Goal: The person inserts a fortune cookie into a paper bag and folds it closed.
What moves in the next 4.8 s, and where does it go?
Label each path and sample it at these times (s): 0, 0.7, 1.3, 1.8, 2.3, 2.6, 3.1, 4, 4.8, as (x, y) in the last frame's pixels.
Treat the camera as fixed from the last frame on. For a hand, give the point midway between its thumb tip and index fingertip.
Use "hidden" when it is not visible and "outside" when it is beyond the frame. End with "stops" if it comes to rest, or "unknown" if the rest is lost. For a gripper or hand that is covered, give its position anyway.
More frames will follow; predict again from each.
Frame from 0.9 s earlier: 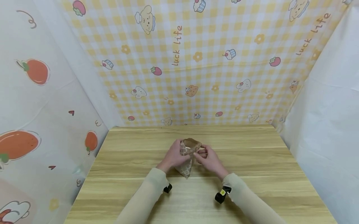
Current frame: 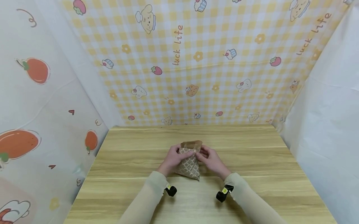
brown patterned paper bag: (190, 162) (191, 161) (193, 163) (195, 164) stops
right hand: (194, 151) (195, 151) (199, 153) (199, 152) (199, 150) (199, 151) (200, 148) (201, 149) (196, 148)

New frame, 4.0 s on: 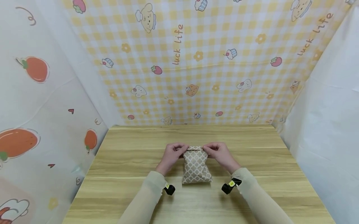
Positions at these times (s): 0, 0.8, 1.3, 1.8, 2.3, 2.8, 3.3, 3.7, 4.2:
right hand: (201, 149) (195, 148) (194, 150) (191, 149) (193, 151) (196, 151) (199, 150) stops

